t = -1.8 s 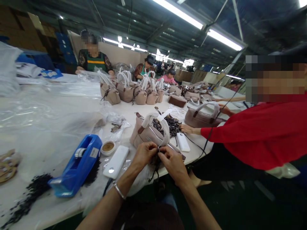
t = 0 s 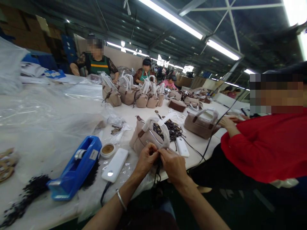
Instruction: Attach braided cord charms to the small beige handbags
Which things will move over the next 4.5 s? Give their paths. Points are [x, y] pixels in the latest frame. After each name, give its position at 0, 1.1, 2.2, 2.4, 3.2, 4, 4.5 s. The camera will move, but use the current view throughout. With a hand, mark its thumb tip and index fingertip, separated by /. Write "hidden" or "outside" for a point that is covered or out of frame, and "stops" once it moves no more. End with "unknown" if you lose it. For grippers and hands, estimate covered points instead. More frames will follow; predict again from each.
left hand: [161, 152]/[156, 152] [159, 146]/[160, 149] [168, 159]/[172, 160] [170, 161]/[174, 160] [160, 148]/[156, 152] [161, 149]/[157, 153] [159, 152]/[158, 150]
right hand: [163, 153]/[159, 153] [163, 144]/[161, 147] [170, 149]/[170, 153] [171, 150]/[171, 154] [163, 154]/[163, 153] [160, 152]/[158, 154] [159, 151]/[158, 155]

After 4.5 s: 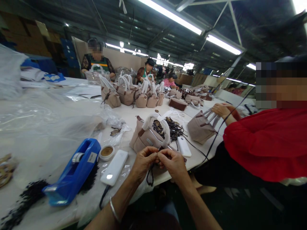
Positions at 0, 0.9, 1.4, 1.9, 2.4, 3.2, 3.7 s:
braided cord charm: [152, 171] [152, 169] [159, 165] [157, 166] [156, 166] [156, 167] [153, 168]

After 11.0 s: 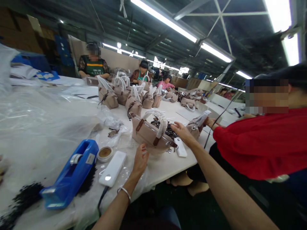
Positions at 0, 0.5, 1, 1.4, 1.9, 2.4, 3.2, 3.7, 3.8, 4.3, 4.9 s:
small beige handbag: [153, 137] [153, 137] [157, 133] [154, 132] [149, 130] [150, 138] stops
braided cord charm: hidden hidden hidden [166, 146] [166, 147] [166, 146] [170, 152] [183, 167] [183, 169] [178, 175] [177, 180]
left hand: [147, 152]/[146, 145] [146, 164]/[151, 160] [167, 119]/[161, 115] [168, 111]/[165, 112] [154, 104]/[155, 105] [155, 112]/[158, 102] [147, 165]/[151, 162] [177, 165]/[179, 156] [179, 166]/[182, 161] [173, 167]/[172, 166] [175, 176]/[171, 170]
right hand: [171, 126]/[173, 123] [169, 153]/[169, 149] [169, 151]/[168, 149] [170, 152]/[169, 148] [170, 151]/[169, 148] [165, 151]/[167, 147] [173, 147]/[170, 151] [185, 156]/[182, 161] [184, 158]/[181, 162] [183, 161]/[180, 162] [179, 165]/[177, 165]

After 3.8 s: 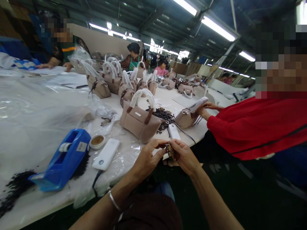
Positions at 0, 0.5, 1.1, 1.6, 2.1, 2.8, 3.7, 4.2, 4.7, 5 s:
braided cord charm: [169, 151] [164, 157] [163, 161] [157, 169] [157, 167] [158, 160] [156, 133] [155, 131] [151, 131] [153, 133]
left hand: [166, 149]/[169, 144] [158, 149]/[159, 149] [159, 158]/[157, 153] [162, 160]/[163, 157] [157, 159]/[157, 163] [153, 147]/[153, 150] [152, 118]/[151, 121] [152, 120]/[151, 122] [150, 119]/[151, 122] [149, 120]/[149, 122]
right hand: [171, 141]/[169, 145] [170, 144]/[168, 145] [166, 148]/[165, 147] [162, 161]/[160, 162] [161, 160]/[161, 163] [162, 152]/[159, 153] [156, 119]/[157, 124] [156, 120]/[155, 125] [151, 119]/[152, 122] [151, 124]/[151, 122]

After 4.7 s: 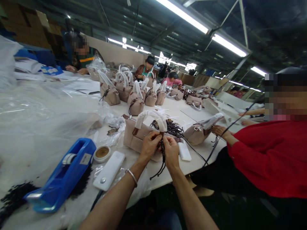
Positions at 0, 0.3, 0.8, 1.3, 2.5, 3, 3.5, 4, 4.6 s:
small beige handbag: [143, 138] [144, 139] [149, 141] [149, 141] [149, 141] [149, 140] [147, 140] [153, 147] [153, 149]
braided cord charm: [162, 149] [164, 152] [158, 152] [160, 148] [159, 148] [161, 148] [154, 151] [157, 157] [156, 156]
left hand: [162, 136]/[162, 138] [161, 136]/[160, 139] [136, 159]/[137, 159] [137, 168]/[140, 167] [142, 181]/[145, 170] [135, 159]/[133, 149] [124, 144]/[126, 145] [125, 145]/[129, 144] [126, 145]/[127, 147]
right hand: [163, 136]/[163, 139] [164, 142]/[162, 139] [160, 153]/[162, 151] [160, 154]/[162, 152] [159, 167]/[161, 158] [168, 147]/[175, 136] [164, 146]/[168, 143] [170, 154]/[175, 147] [174, 160]/[176, 154]

